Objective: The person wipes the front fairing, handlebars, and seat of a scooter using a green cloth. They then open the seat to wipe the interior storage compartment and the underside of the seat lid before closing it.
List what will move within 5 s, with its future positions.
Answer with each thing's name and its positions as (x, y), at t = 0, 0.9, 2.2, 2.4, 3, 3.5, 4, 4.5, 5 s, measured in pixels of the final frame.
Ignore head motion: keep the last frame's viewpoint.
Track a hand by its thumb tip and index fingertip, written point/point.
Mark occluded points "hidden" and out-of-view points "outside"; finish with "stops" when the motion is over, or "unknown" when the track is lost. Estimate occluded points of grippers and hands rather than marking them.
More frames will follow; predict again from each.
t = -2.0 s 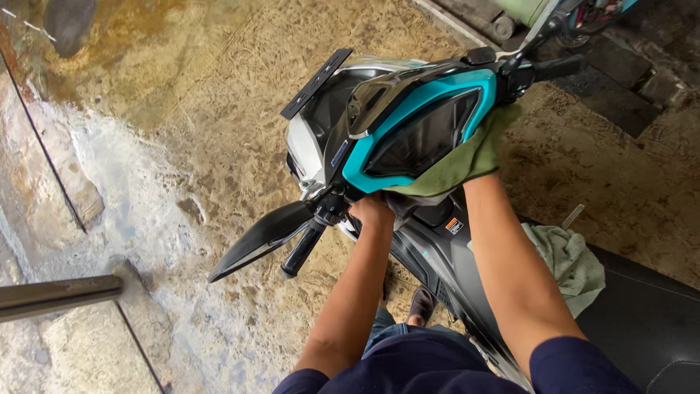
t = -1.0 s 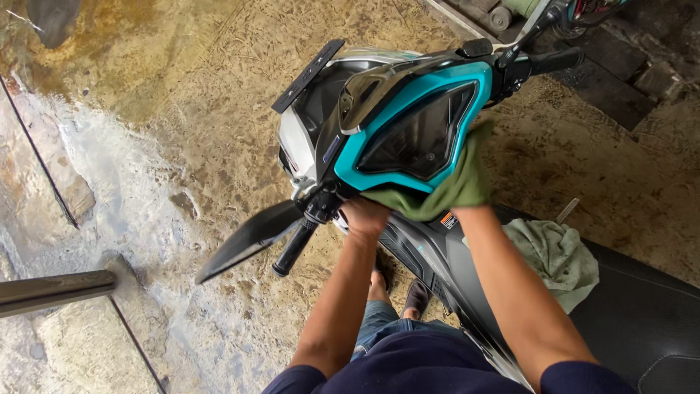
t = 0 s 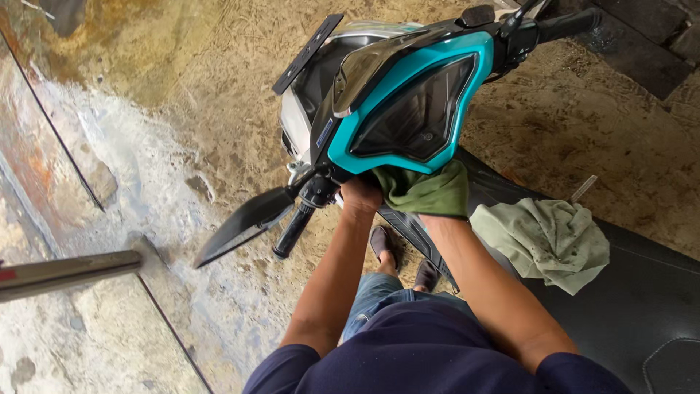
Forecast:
green and grey microfiber cloth: (429, 190) (471, 147) (297, 136) (485, 110) (382, 185) (397, 199) (408, 177) (410, 179) (398, 185)
left hand: (350, 155)/(367, 141) (334, 170)/(352, 156) (290, 138)/(290, 133) (334, 146)/(337, 140) (299, 221)/(307, 210) (352, 229)/(355, 214) (383, 172)/(369, 165) (392, 177)/(373, 182) (380, 178)/(359, 181)
right hand: (442, 148)/(419, 141) (495, 115)/(478, 106) (488, 110)/(474, 107) (516, 117)/(509, 110) (488, 150)/(487, 150) (476, 137)/(457, 136) (460, 93)/(439, 87) (479, 73)/(444, 69) (437, 151)/(419, 143)

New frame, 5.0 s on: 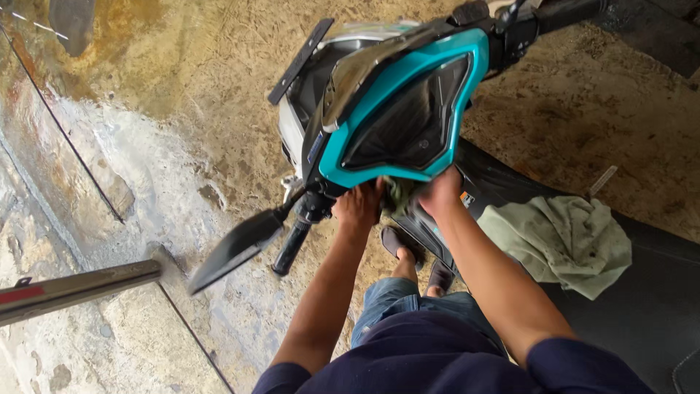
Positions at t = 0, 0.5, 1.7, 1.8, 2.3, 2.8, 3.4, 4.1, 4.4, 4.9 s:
green and grey microfiber cloth: (400, 194) (364, 206) (386, 201) (393, 195) (395, 193) (387, 207) (388, 213) (345, 233) (409, 186) (377, 191)
left hand: (381, 188)/(361, 191) (356, 208)/(342, 198) (362, 200)/(350, 193) (360, 193)/(357, 192) (367, 186)/(359, 180) (369, 181)/(363, 179) (362, 210)/(345, 192) (339, 180)/(334, 173) (374, 183)/(369, 177) (359, 188)/(358, 182)
right hand: (439, 157)/(420, 149) (391, 164)/(370, 157) (446, 155)/(423, 146) (442, 142)/(419, 132) (430, 155)/(409, 147) (425, 169)/(401, 160) (417, 170)/(395, 164) (381, 193)/(366, 187) (399, 193)/(406, 176) (366, 213)/(376, 192)

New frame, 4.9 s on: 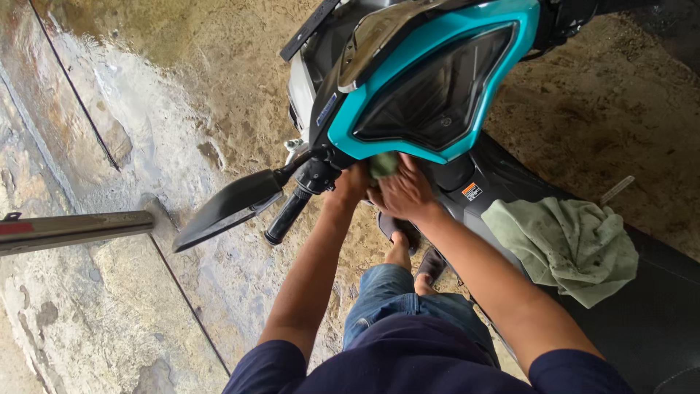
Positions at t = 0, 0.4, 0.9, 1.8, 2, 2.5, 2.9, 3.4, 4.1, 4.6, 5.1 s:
green and grey microfiber cloth: (384, 165) (388, 173) hidden hidden hidden hidden (466, 130) (400, 187) (407, 187) (404, 185) (464, 299)
left hand: (365, 159)/(364, 153) (366, 199)/(349, 183) (335, 152)/(345, 139) (389, 176)/(385, 164) (389, 166)/(385, 153) (373, 161)/(364, 144) (358, 175)/(344, 157) (339, 193)/(347, 187) (369, 164)/(358, 156) (364, 155)/(363, 145) (341, 249)/(357, 231)
right hand: (369, 187)/(382, 166) (389, 188)/(394, 158) (463, 123)/(441, 108) (464, 103)/(450, 98) (474, 87)/(466, 90) (499, 59)/(484, 56) (504, 55)/(489, 50) (451, 147)/(429, 131) (451, 141)/(437, 135) (421, 175)/(438, 148) (569, 316)/(558, 291)

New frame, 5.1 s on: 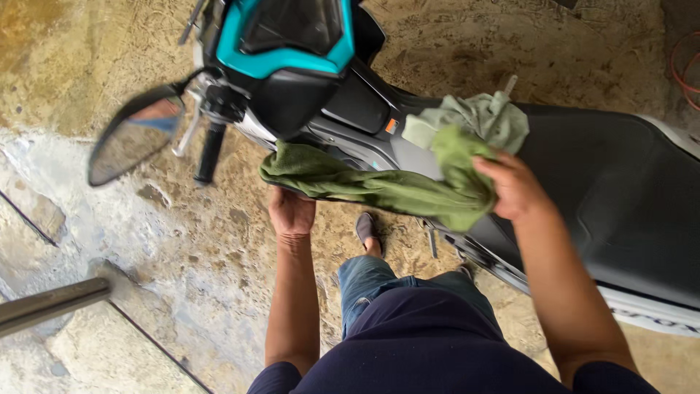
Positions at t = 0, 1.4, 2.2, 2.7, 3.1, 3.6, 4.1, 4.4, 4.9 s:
green and grey microfiber cloth: (394, 184) (583, 280) (669, 313) (633, 299) (567, 287) (557, 271) (699, 305) (560, 272) (581, 283)
left hand: (274, 180)/(284, 159) (525, 282)/(518, 268) (574, 299)/(537, 283) (542, 293)/(522, 278) (469, 249)/(460, 240) (505, 280)/(514, 255) (656, 310)/(625, 308) (524, 278)/(510, 267) (566, 296)/(546, 279)
right hand: (477, 161)/(465, 148) (605, 322)/(581, 307) (698, 353)/(675, 337) (677, 343)/(647, 329) (581, 316)/(563, 303) (581, 300)/(566, 287) outside (612, 336)/(594, 301) (611, 320)/(589, 299)

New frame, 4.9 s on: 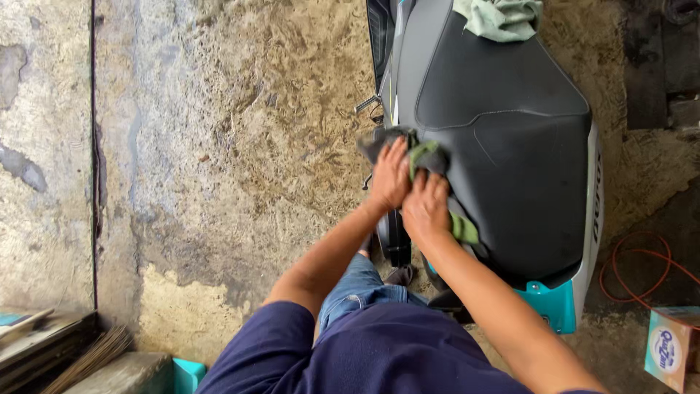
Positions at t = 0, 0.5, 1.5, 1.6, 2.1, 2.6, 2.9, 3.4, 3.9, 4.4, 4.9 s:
green and grey microfiber cloth: (427, 161) (433, 172) (455, 230) (446, 219) (511, 284) (535, 296) (544, 316) (546, 317) (579, 270) (578, 221) (581, 241)
left hand: (407, 160)/(410, 145) (417, 152)/(421, 143) (423, 231)/(427, 213) (414, 222)/(430, 210) (467, 277)/(481, 269) (488, 302)/(497, 290) (528, 338)/(514, 313) (548, 372)/(552, 339) (601, 332)/(599, 295) (626, 278)/(620, 246) (633, 314)/(632, 281)
right hand: (413, 200)/(418, 173) (418, 212)/(422, 178) (448, 263)/(450, 241) (445, 259)/(448, 242) (522, 350)/(522, 322) (559, 318)/(562, 282) (547, 347)/(548, 307) (557, 315)/(576, 286) (578, 242)/(584, 219) (569, 173)/(580, 154) (564, 193)/(581, 169)

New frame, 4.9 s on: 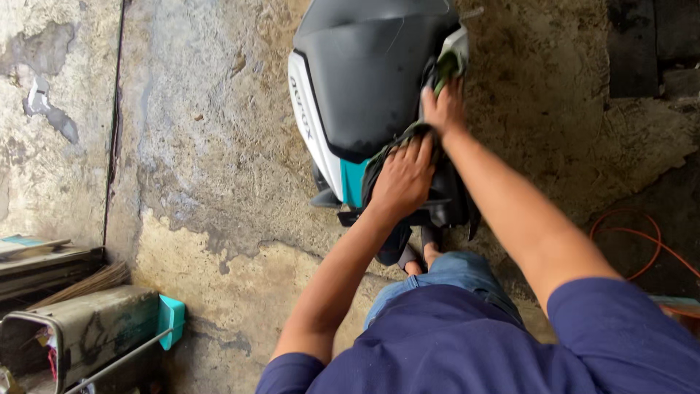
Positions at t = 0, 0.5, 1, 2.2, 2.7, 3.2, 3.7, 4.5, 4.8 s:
green and grey microfiber cloth: (418, 126) (388, 177) (405, 179) (429, 115) (451, 72) (446, 89) (398, 199) (404, 180) (348, 176)
left hand: (430, 172)/(424, 136) (387, 220)/(379, 184) (414, 209)/(403, 182) (442, 161)/(435, 129) (464, 84)/(461, 55) (454, 108)/(458, 77) (397, 204)/(372, 189) (386, 215)/(377, 203) (368, 205)/(365, 189)
right hand: (423, 94)/(444, 74) (396, 154)/(430, 134) (415, 152)/(435, 131) (429, 88)/(452, 67) (452, 14)/(442, 30) (466, 42)/(441, 58) (429, 157)/(411, 164) (418, 206)/(397, 174) (366, 211)/(349, 175)

